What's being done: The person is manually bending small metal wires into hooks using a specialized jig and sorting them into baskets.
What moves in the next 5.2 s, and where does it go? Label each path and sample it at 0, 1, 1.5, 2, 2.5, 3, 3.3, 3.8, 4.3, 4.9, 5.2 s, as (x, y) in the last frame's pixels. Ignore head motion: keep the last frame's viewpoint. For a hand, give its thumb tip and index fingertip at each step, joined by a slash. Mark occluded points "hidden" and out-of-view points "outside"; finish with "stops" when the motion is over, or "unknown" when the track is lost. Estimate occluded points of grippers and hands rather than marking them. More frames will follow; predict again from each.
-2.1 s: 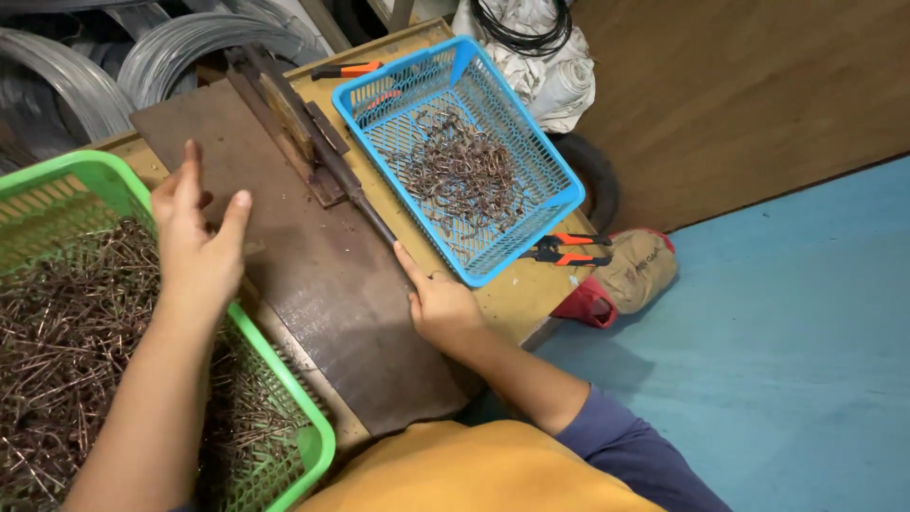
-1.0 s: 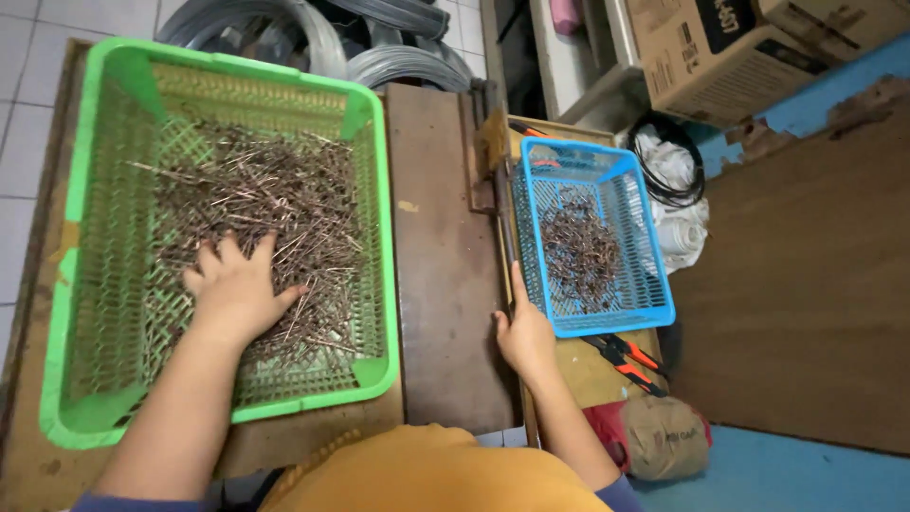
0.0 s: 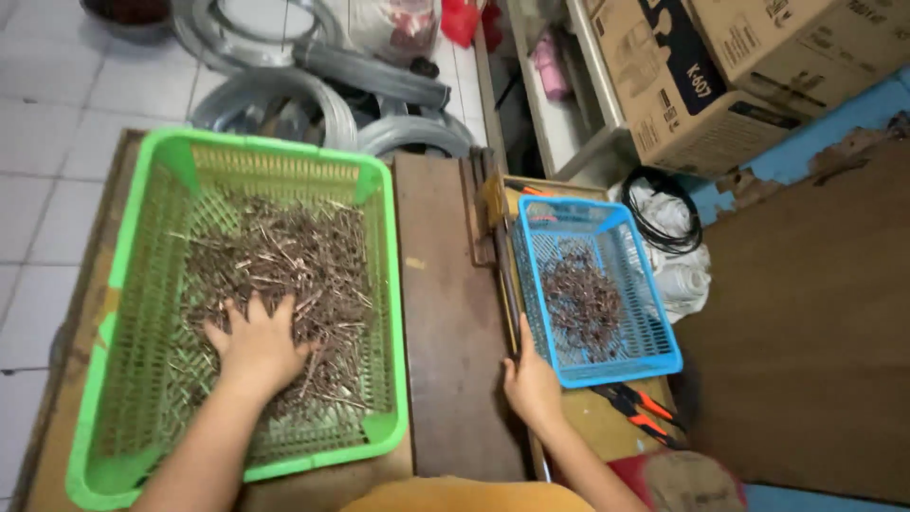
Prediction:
long metal jig lever: (512, 313) (508, 309) (508, 305) (507, 303) (507, 302) (506, 299) (509, 313) (511, 308) (517, 313) (552, 301) (550, 299)
small copper wire piece: hidden hidden hidden hidden hidden hidden (305, 304) (335, 312) (462, 244) (470, 232) (476, 227)
left hand: (312, 343)/(286, 294) (278, 325)/(283, 317) (284, 331)/(273, 317) (282, 304)/(284, 297) (281, 331)/(299, 315) (275, 317)/(277, 307) (299, 321)/(297, 312) (322, 333)/(326, 319) (446, 252)/(449, 244) (466, 232)/(468, 227) (472, 224)/(469, 214)
right hand: (512, 366)/(531, 316) (508, 362)/(526, 323) (508, 363)/(525, 325) (509, 364)/(524, 325) (509, 364)/(525, 327) (506, 364)/(519, 316) (511, 361)/(521, 314) (510, 367)/(523, 319) (512, 367)/(527, 318) (554, 358)/(557, 303) (555, 356)/(557, 302)

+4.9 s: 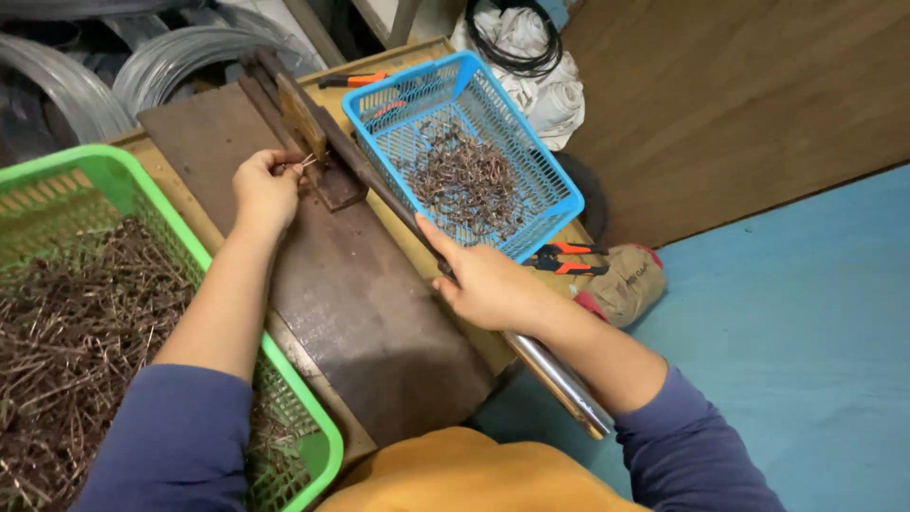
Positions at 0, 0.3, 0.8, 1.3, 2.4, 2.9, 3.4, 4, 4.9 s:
long metal jig lever: (414, 223) (410, 222) (397, 230) (391, 232) (389, 225) (386, 226) (396, 233) (392, 231) (387, 235)
left hand: (297, 168)/(298, 160) (303, 152)/(293, 142) (285, 154)/(271, 145) (290, 164)/(291, 166) (452, 234)/(453, 191) (454, 228)/(451, 186) (451, 224)/(450, 187) (455, 231)/(450, 177) (354, 184)/(341, 161)
right hand: (442, 285)/(422, 220) (442, 284)/(421, 220) (423, 302)/(415, 240) (425, 303)/(412, 241) (417, 303)/(425, 265) (418, 296)/(426, 271) (418, 299)/(426, 275) (425, 304)/(425, 273) (417, 302)/(416, 249)

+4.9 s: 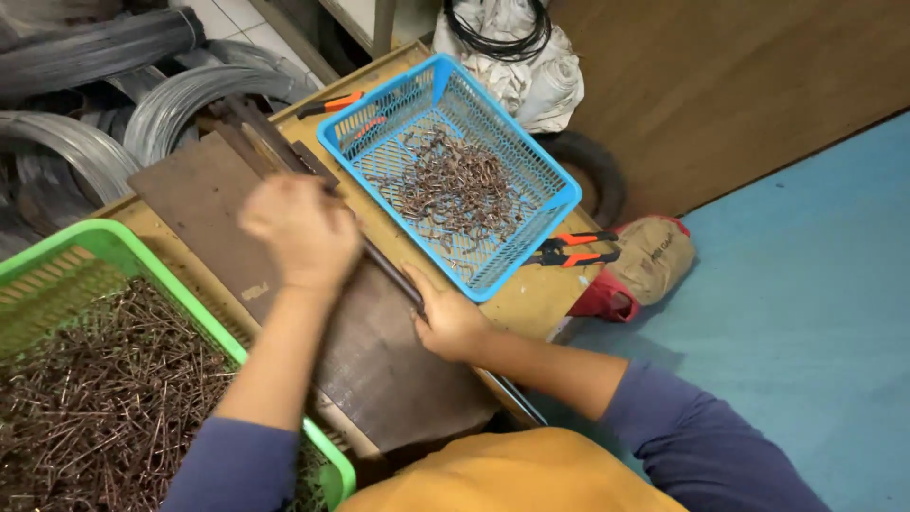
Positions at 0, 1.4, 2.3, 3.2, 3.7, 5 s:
left hand: (341, 209)/(325, 189) (209, 255)/(206, 256) (194, 277)/(120, 204) (199, 401)/(102, 372) (181, 401)/(138, 378) (97, 401)/(103, 382)
right hand: (415, 319)/(409, 266) (411, 306)/(402, 247) (414, 307)/(409, 258) (402, 322)/(389, 259) (409, 305)/(390, 249) (405, 307)/(394, 249)

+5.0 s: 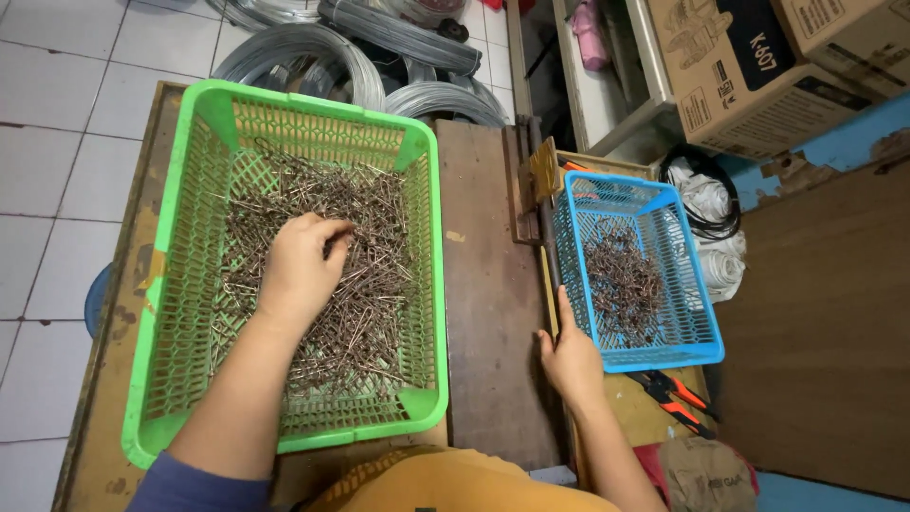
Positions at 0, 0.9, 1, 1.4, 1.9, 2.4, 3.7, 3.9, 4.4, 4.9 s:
left hand: (343, 241)/(353, 233) (354, 256)/(357, 236) (349, 255)/(357, 238) (360, 302)/(367, 281) (365, 258)/(365, 258) (370, 265)/(373, 260) (343, 266)/(338, 265) (339, 273)/(341, 273) (357, 304)/(351, 278) (328, 289)/(333, 280)

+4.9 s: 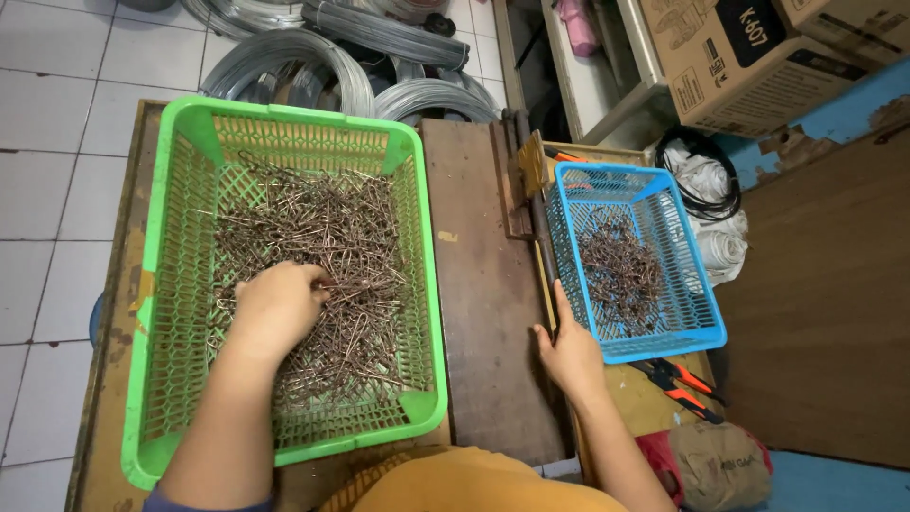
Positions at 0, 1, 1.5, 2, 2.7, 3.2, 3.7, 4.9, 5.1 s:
long metal jig lever: (549, 270) (549, 276) (561, 288) (634, 270) (640, 274) (634, 275) (608, 284) (564, 279) (566, 278)
small copper wire piece: hidden (356, 246) (505, 215) (491, 198) (500, 195) (512, 197) (521, 198) stops
left hand: (321, 298)/(326, 288) (334, 268)/(339, 259) (472, 231)/(476, 222) (469, 204)/(471, 198) (470, 203)/(478, 193) (490, 199)/(498, 194) (501, 204)/(506, 192) (500, 203)/(502, 189) (499, 200)/(497, 193)
right hand: (539, 332)/(561, 282) (541, 344)/(560, 287) (558, 354)/(574, 293) (638, 321)/(633, 252) (645, 329)/(638, 263) (642, 332)/(632, 269) (619, 346)/(613, 282) (570, 364)/(574, 303) (571, 362)/(575, 303)

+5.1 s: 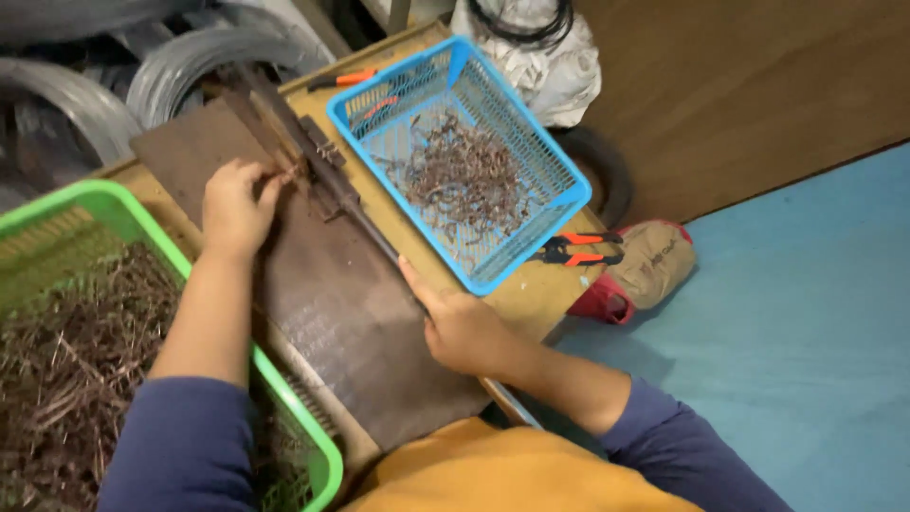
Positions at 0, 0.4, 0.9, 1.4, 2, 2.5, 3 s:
left hand: (282, 182)/(274, 176) (285, 183)/(280, 180) (288, 187)/(281, 177) (452, 257)/(448, 203) (450, 251)/(452, 210) (437, 250)/(453, 210) (442, 249)/(452, 206)
right hand: (431, 324)/(404, 265) (431, 327)/(402, 263) (429, 323)/(403, 263) (413, 329)/(425, 301) (405, 313)/(412, 300) (412, 308)/(423, 313) (416, 308)/(421, 302)

